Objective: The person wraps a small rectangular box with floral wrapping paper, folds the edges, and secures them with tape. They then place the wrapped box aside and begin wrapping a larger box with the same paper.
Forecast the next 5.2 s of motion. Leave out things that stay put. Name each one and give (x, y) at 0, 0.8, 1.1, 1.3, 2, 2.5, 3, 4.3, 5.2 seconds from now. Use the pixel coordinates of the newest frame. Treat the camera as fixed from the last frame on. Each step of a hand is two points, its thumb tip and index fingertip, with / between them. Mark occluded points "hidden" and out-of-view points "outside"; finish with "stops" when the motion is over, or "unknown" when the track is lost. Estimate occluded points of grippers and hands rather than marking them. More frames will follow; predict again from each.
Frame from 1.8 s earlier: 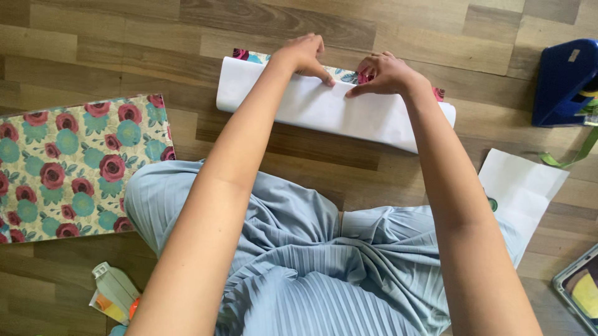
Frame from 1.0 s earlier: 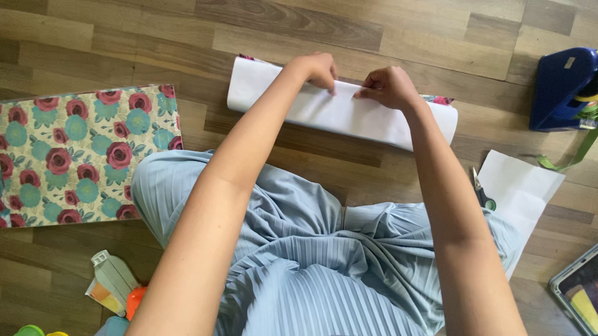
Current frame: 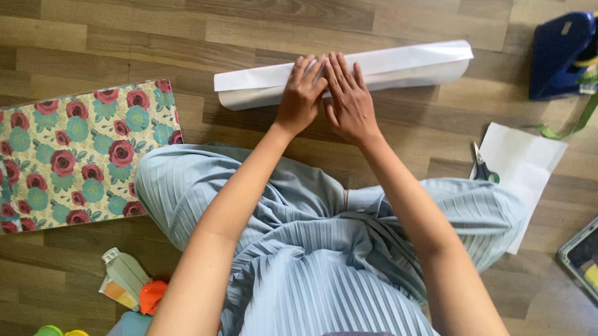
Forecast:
blue tape dispenser with yellow roll: (562, 56) (562, 56) (545, 73) (541, 68) (476, 87) (482, 90) stops
right hand: (328, 100)/(330, 61) outside (556, 84)/(552, 79) (515, 69)/(524, 71) (483, 107)/(476, 109) (499, 107)/(492, 111) (462, 129)/(456, 130) (346, 83)/(364, 76) (347, 72)/(367, 69)

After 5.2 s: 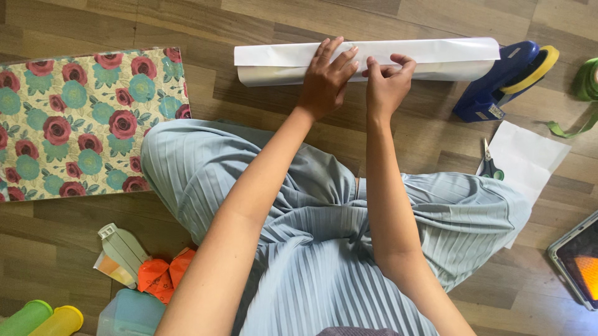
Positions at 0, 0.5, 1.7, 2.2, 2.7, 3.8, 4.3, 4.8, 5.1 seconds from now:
long box in white-backed floral wrapping paper: (366, 62) (363, 62) (361, 64) (515, 66) (477, 214) (440, 206) (406, 142) (424, 260) (466, 257)
left hand: (347, 74)/(356, 65) (340, 70)/(363, 53) (338, 78)/(356, 61) (368, 137)/(372, 87) (361, 159)/(383, 137) (366, 98)/(365, 38) (382, 196)/(367, 118) (373, 271)/(390, 281) (417, 295)/(445, 288)
right hand: (371, 58)/(392, 56) (368, 59)/(389, 60) (354, 90)/(371, 83) (395, 131)/(437, 94) (442, 171)/(488, 124) (477, 199)/(472, 158) (387, 181)/(441, 159) (475, 269)/(485, 220) (440, 279)/(529, 251)

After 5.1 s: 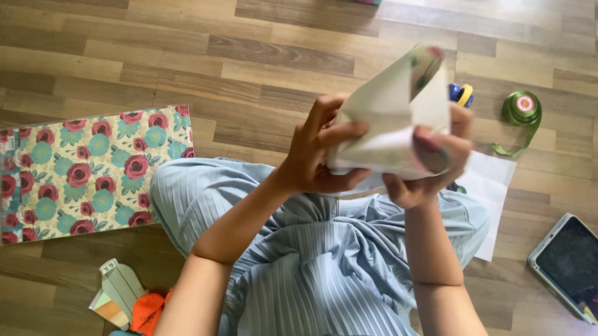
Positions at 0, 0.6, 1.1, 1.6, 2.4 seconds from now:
long box in white-backed floral wrapping paper: (391, 131) (345, 157) (332, 173) stops
left hand: (372, 171)/(369, 123) (353, 77)/(347, 50) (333, 73)/(328, 82) (330, 79)/(329, 79) (332, 84)/(336, 74)
right hand: (391, 172)/(433, 129) (375, 81)/(378, 54) (359, 75)/(354, 81) (354, 84)/(350, 86) (350, 88)/(340, 79)

